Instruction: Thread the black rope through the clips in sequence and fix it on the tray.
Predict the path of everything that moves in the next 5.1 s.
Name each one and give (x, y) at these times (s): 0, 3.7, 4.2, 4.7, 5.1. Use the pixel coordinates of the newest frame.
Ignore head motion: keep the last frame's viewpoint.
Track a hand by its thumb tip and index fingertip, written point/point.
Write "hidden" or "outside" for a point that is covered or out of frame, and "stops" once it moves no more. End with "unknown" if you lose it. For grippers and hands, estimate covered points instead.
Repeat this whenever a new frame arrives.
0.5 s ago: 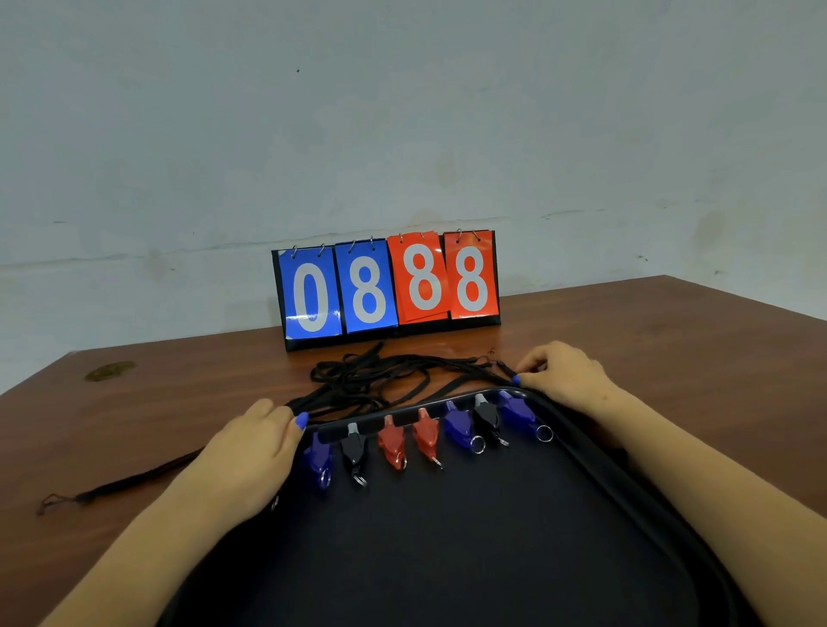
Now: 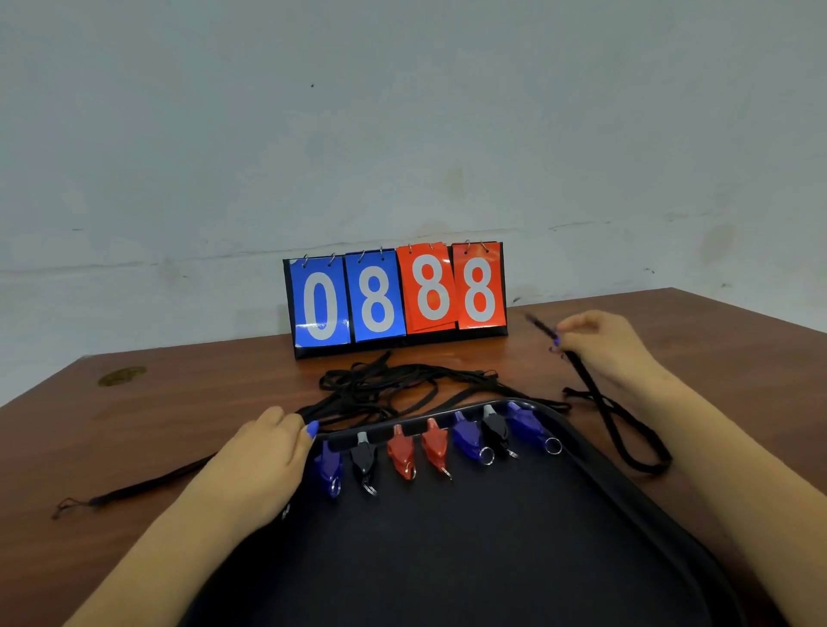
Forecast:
black lanyard rope: (615, 429) hidden (408, 541) stops
black lanyard rope: (181, 472) (181, 472) (181, 472) (258, 440) (248, 417)

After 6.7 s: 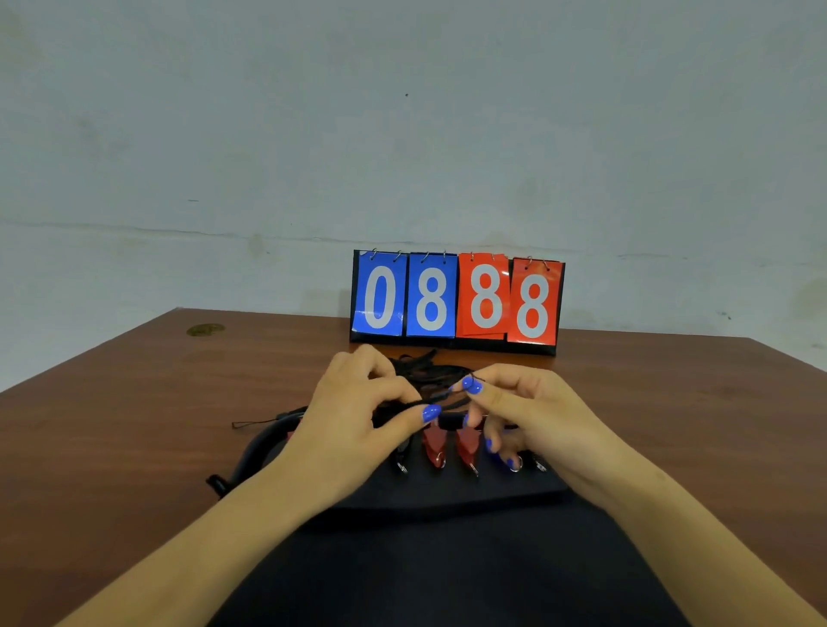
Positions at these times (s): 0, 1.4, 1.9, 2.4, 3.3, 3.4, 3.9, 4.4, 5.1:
black lanyard rope: (401, 408) (438, 347) (448, 413) (428, 470) (421, 526) (420, 527) (416, 520) stops
black lanyard rope: (295, 412) (295, 412) (295, 412) (295, 412) (295, 412) (295, 412) (295, 412) (360, 406) (299, 410)
left hand: (445, 416)/(432, 416) (321, 350)/(317, 378) (258, 409)/(249, 446) (198, 466)/(194, 495) (200, 486)/(203, 492) (193, 485)/(204, 485) (163, 447)/(198, 426) (233, 426)/(232, 431) (155, 373)/(155, 359)
right hand: (460, 384)/(445, 394) (642, 336)/(648, 338) (705, 394)/(693, 399) (722, 442)/(716, 453) (695, 476)/(703, 504) (694, 476)/(702, 504) (700, 461)/(701, 474) (664, 437)/(653, 446) (374, 386)/(372, 358)

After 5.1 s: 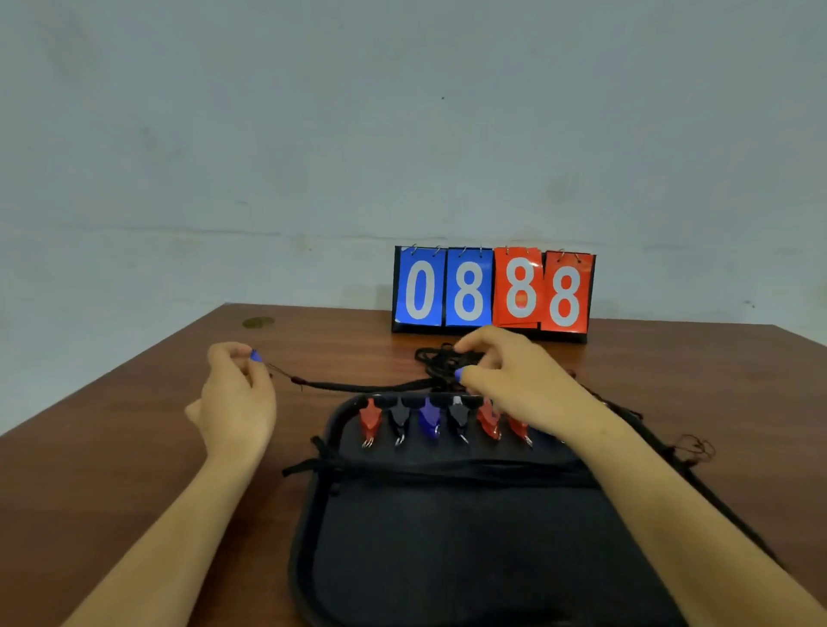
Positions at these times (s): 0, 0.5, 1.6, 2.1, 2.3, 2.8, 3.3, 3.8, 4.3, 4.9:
black lanyard rope: (381, 388) (359, 383) (351, 353) (401, 316) (450, 335) (488, 411) (486, 468) (494, 468) stops
left hand: (250, 359)/(247, 347) (351, 373)/(364, 349) (342, 361)/(349, 384) (309, 359)/(323, 380) (329, 361)/(329, 394) (355, 390)/(320, 428) (355, 437)/(346, 438) (363, 463)/(369, 447) (365, 465)/(379, 436) (372, 462)/(396, 422)
right hand: (447, 367)/(441, 343) (359, 389)/(351, 378) (411, 328)/(404, 327) (547, 263)/(547, 266) (649, 280)/(645, 279) (708, 404)/(710, 416) (682, 428)/(697, 454) (657, 407)/(685, 449) (642, 420)/(678, 426) (654, 451)/(647, 423)

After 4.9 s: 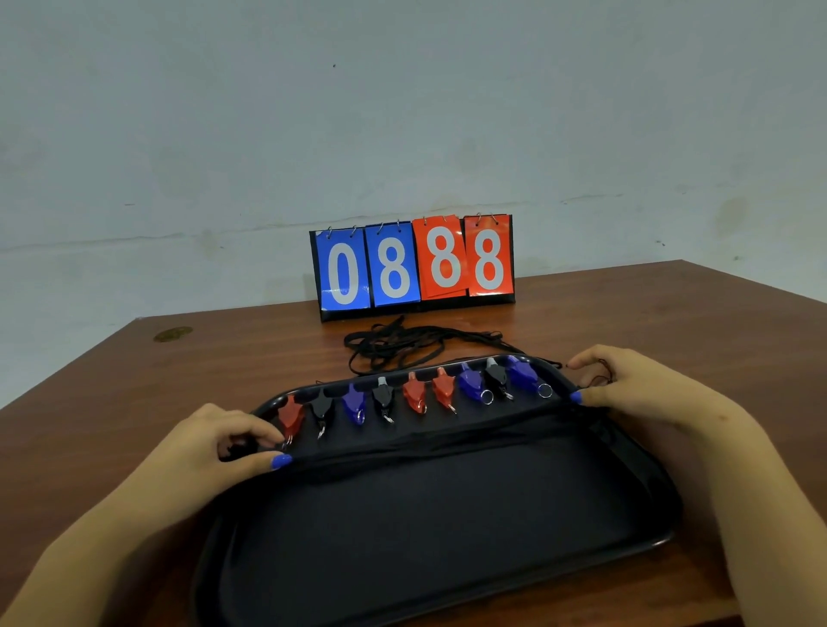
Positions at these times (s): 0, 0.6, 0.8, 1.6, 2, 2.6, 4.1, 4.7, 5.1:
black lanyard rope: hidden hidden hidden (401, 350) (394, 353) (382, 354) (352, 353) (385, 313) (323, 346)
left hand: (284, 460)/(303, 415) (284, 474)/(299, 455) (278, 483)/(284, 471) (312, 375)/(324, 373) (304, 395)/(317, 398) (282, 377)/(284, 387) (314, 327)/(325, 325) (291, 332)/(302, 326) (295, 309)/(308, 290)
right hand: (569, 396)/(563, 370) (570, 375)/(592, 400) (585, 383)/(604, 406) (536, 363)/(527, 359) (536, 363)/(524, 357) (532, 368)/(520, 362) (341, 316)/(333, 322) (373, 218)/(350, 211) (271, 275)/(246, 272)

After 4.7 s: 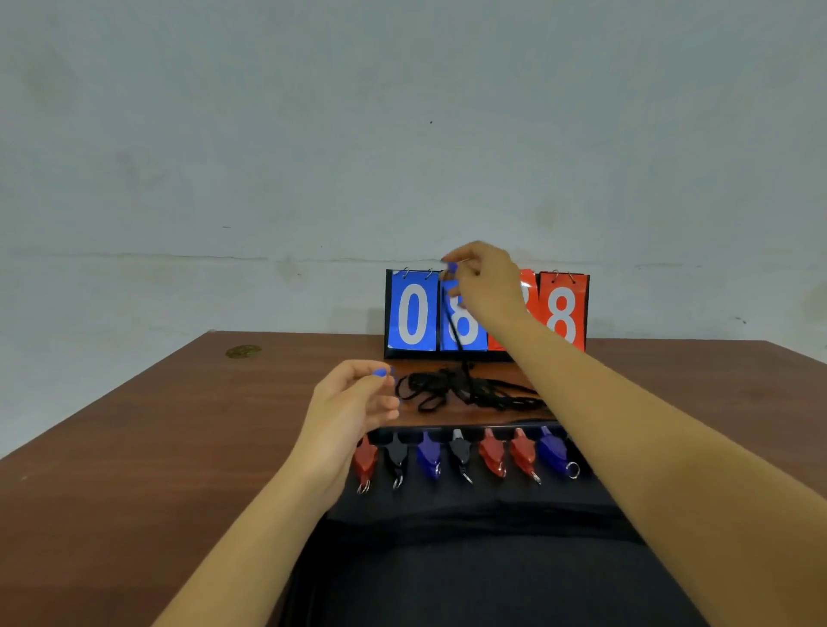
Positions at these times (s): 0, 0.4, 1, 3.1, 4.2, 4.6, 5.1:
black lanyard rope: (463, 362) (409, 390) (403, 362) (496, 520) stops
black lanyard rope: hidden hidden hidden (325, 422) (342, 420) (334, 413) (368, 401)
left hand: (384, 373)/(397, 369) (399, 352)/(410, 335) (386, 367)/(393, 391) unknown
right hand: (470, 269)/(447, 259) (383, 317)/(361, 312) (499, 317)/(471, 311) unknown

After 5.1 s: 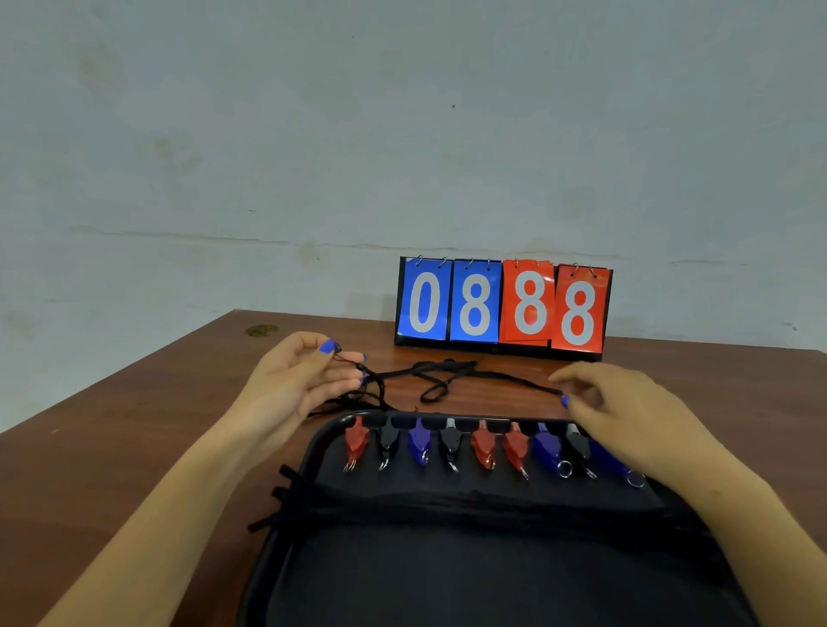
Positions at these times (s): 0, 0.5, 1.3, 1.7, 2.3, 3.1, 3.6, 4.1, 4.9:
black lanyard rope: (371, 385) (451, 421) (473, 421) (469, 380) (498, 364) (478, 466) (485, 504) (486, 506) (488, 510)
left hand: (333, 345)/(340, 348) (452, 425)/(456, 423) (470, 445)/(487, 468) (422, 385)/(450, 413) (384, 355)/(411, 380) (362, 430)/(345, 438) (328, 487)/(328, 471) (330, 441)/(323, 470) (338, 510)/(340, 508)
right hand: (558, 391)/(540, 371) (461, 452)/(439, 410) (511, 365)/(514, 369) (613, 314)/(609, 320) (702, 343)/(705, 338) (709, 445)/(721, 450) unknown

